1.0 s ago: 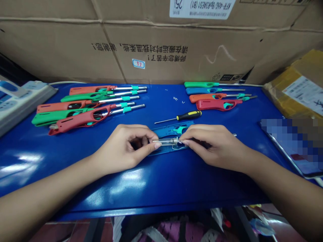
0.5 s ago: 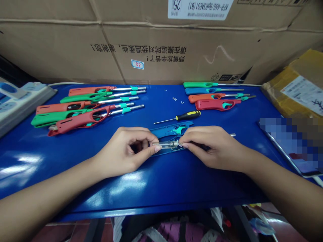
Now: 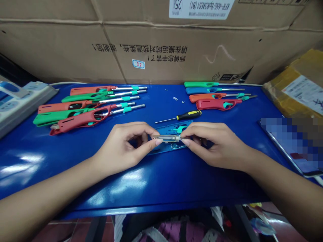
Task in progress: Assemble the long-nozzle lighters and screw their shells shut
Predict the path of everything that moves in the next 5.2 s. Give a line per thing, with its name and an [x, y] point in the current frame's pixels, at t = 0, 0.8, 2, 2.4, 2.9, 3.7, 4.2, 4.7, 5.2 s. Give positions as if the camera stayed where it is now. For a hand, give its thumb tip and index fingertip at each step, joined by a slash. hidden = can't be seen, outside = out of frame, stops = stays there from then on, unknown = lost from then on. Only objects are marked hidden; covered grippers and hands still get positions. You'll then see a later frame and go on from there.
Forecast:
clear lighter fuel tank: [166, 138] [157, 149] [158, 148] [159, 146] [166, 147] hidden hidden [160, 147] [160, 147]
blue lighter body with long metal nozzle: [174, 147] [173, 147] [171, 147] [172, 146] [180, 144] [179, 143] [177, 143] [176, 147] [176, 147]
left hand: [161, 142]/[160, 140] [153, 154]/[161, 149] [157, 148]/[159, 148] [156, 143]/[161, 144] [158, 150]/[173, 146] [158, 151]/[177, 145] [158, 151]/[175, 147] [153, 137]/[162, 129] [153, 135]/[159, 134]
right hand: [186, 142]/[181, 141] [180, 149]/[172, 137] [183, 163]/[165, 150] [187, 151]/[170, 139] [201, 142]/[198, 145] [189, 143]/[188, 147] [189, 145]/[181, 148] [190, 131]/[180, 127] [187, 131]/[184, 128]

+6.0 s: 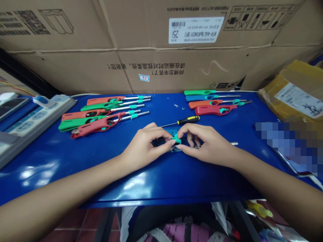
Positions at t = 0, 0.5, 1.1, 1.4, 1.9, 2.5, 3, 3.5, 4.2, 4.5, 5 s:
green lighter trigger: [177, 139] [178, 136] [183, 140] [183, 143] [181, 145] stops
left hand: [175, 143]/[174, 144] [174, 139]/[173, 134] [171, 151]/[170, 144] [166, 152]/[169, 146] [167, 152]/[172, 144] [168, 152]/[174, 144] [168, 152]/[175, 145] [168, 152]/[174, 146] [167, 151]/[176, 142] [167, 152]/[177, 145] [164, 154]/[176, 143]
right hand: [178, 147]/[179, 141] [182, 135]/[178, 137] [193, 139]/[193, 142] [193, 143]/[194, 147] [190, 145]/[190, 149] [189, 145]/[193, 150] [190, 147]/[192, 152] [190, 147]/[194, 153] [191, 148]/[195, 155] [190, 147]/[190, 153] [186, 140]/[185, 141]

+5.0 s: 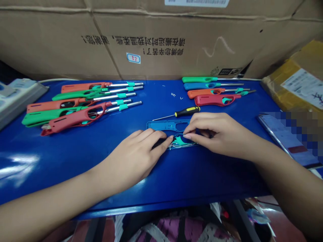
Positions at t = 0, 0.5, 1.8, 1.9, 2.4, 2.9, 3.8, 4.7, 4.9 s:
blue lighter shell cover: [171, 126] [171, 126] [174, 127] [174, 127] [174, 127] [174, 128] [175, 127] [172, 132] [171, 136]
left hand: [160, 152]/[174, 139] [163, 149]/[163, 145] [154, 129]/[156, 127] [155, 130]/[157, 128] [164, 148]/[173, 141] [165, 150]/[180, 144] [165, 149]/[177, 143] [160, 143]/[164, 128] [159, 147]/[163, 135]
right hand: [187, 136]/[185, 137] [184, 156]/[171, 144] [187, 142]/[190, 134] [187, 143]/[190, 135] [187, 141]/[186, 139] [188, 141]/[187, 141] [186, 141]/[188, 139] [186, 126]/[178, 112] [183, 144]/[175, 128]

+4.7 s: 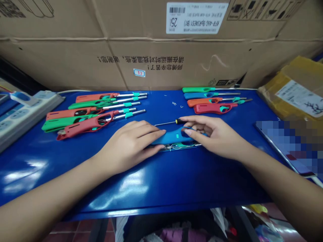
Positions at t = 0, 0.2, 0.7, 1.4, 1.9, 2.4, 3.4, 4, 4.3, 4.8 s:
blue lighter body with long metal nozzle: [175, 147] [174, 147] [174, 148] [174, 148] [173, 138] [175, 135] [173, 140] [169, 135] [170, 138] [153, 124]
blue lighter shell cover: [173, 137] [172, 141] [171, 144] [172, 144] [171, 135] [173, 133] [171, 138] [168, 133] [169, 136] [152, 124]
green lighter trigger: hidden hidden [179, 142] [179, 142] hidden hidden hidden hidden [177, 139] [160, 124]
left hand: [162, 147]/[165, 134] [161, 151]/[164, 140] [160, 153]/[163, 143] [160, 153]/[162, 143] [159, 145]/[163, 136] [157, 143]/[160, 135] [166, 147]/[171, 136] [159, 134]/[162, 131] [160, 131]/[159, 131] [141, 116]/[141, 120]
right hand: [184, 132]/[178, 120] [182, 149]/[175, 134] [182, 150]/[174, 138] [182, 151]/[174, 138] [188, 137]/[183, 135] [187, 136]/[186, 131] [182, 145]/[172, 134] [187, 139]/[187, 139] [187, 146]/[190, 143] [198, 130]/[197, 130]

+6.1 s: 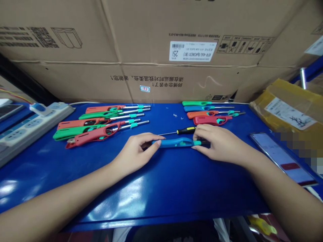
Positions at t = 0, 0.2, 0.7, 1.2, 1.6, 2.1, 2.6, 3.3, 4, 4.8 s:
blue lighter body with long metal nozzle: [175, 143] [177, 149] [181, 153] [183, 156] stops
blue lighter shell cover: [174, 142] [176, 148] [180, 152] [181, 155] stops
green lighter trigger: [182, 143] [186, 148] [190, 152] stops
green nozzle collar: [197, 143] [200, 146] [204, 147] [208, 153] [209, 151] stops
black and yellow screwdriver: [181, 131] [182, 131] [183, 127] [200, 116] [198, 116] [208, 115] [195, 125] [194, 127] [194, 129] [193, 130]
small silver screw: [182, 118] [182, 118] [182, 118] [182, 118] [182, 119] [183, 124] [167, 142] [167, 145] stops
left hand: [163, 142]/[166, 141] [166, 154]/[173, 146] [168, 160]/[172, 146] [167, 162]/[174, 147] [169, 162]/[174, 148] [171, 165]/[174, 148] [168, 147]/[169, 145] [167, 149]/[169, 150] stops
right hand: [194, 148]/[198, 143] [192, 145]/[190, 133] [194, 131]/[192, 126] [208, 114]/[208, 110] [205, 118]/[203, 110] [222, 108]/[221, 105] [212, 111]/[203, 116] [212, 113]/[203, 116] [213, 115]/[204, 117] [212, 116]/[204, 117]

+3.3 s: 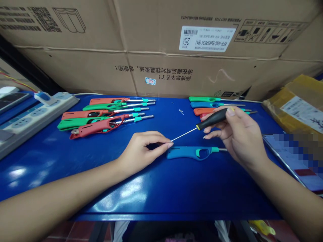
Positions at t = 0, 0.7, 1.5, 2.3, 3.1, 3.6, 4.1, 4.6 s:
black and yellow screwdriver: [203, 124] [204, 127] [202, 127] [194, 130] [192, 133] [192, 135] [199, 132] [195, 134]
small silver screw: [172, 141] [171, 143] [171, 144] [172, 148] [170, 153] stops
left hand: [172, 145]/[174, 146] [173, 146]/[174, 147] [172, 147]/[173, 148] [174, 152]/[176, 152] [174, 160]/[179, 146] [174, 160]/[179, 147] [171, 154]/[174, 153] [171, 160]/[177, 147]
right hand: [225, 109]/[215, 113] [227, 111]/[216, 113] [226, 113]/[216, 114] [212, 127]/[197, 109] [197, 130]/[190, 114] [197, 131]/[192, 115] [208, 124]/[206, 110] [203, 128]/[202, 114]

